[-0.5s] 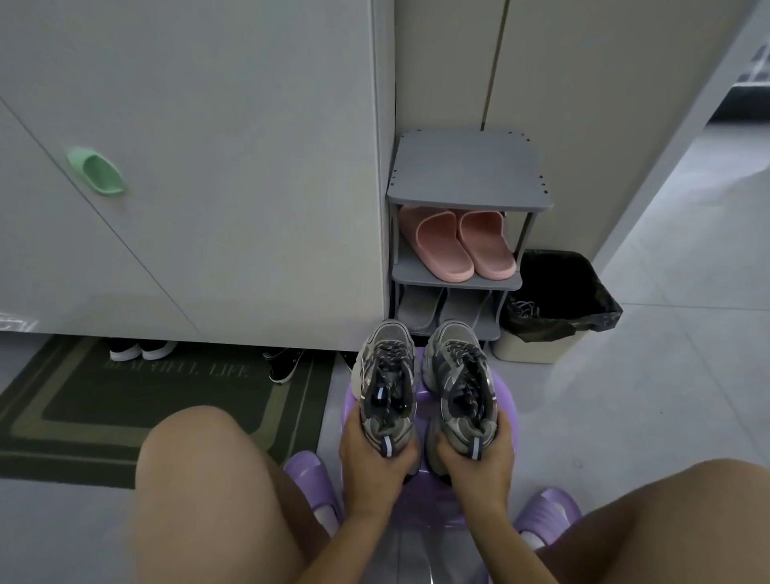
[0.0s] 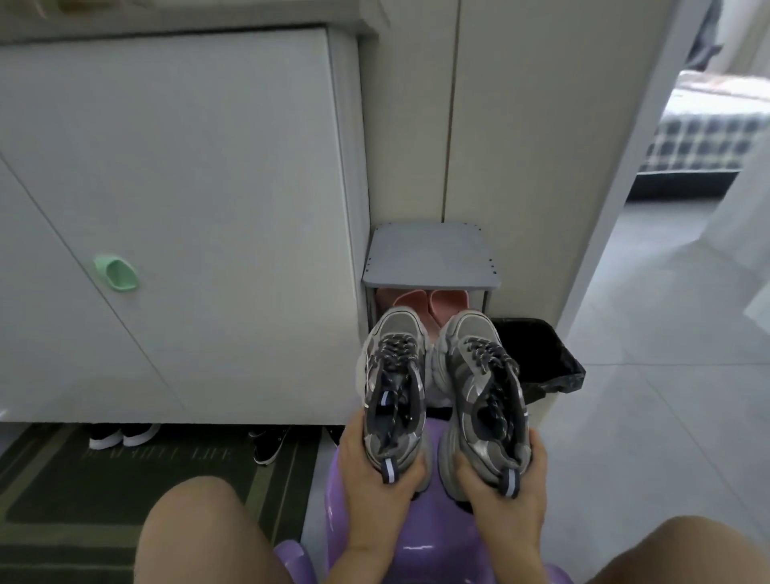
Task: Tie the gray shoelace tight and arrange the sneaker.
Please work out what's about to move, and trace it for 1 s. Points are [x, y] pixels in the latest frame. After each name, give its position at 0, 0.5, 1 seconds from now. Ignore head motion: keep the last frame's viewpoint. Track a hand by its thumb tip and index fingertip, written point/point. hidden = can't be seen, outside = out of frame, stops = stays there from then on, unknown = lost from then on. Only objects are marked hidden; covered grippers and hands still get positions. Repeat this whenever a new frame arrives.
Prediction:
gray sneaker: [395, 391] [412, 242] [402, 218]
gray sneaker: [484, 397] [495, 238] [468, 215]
left hand: [429, 465]/[384, 407] [437, 284]/[406, 255] [425, 238]/[393, 220]
right hand: [454, 463]/[502, 420] [472, 281]/[507, 259] [450, 232]/[483, 220]

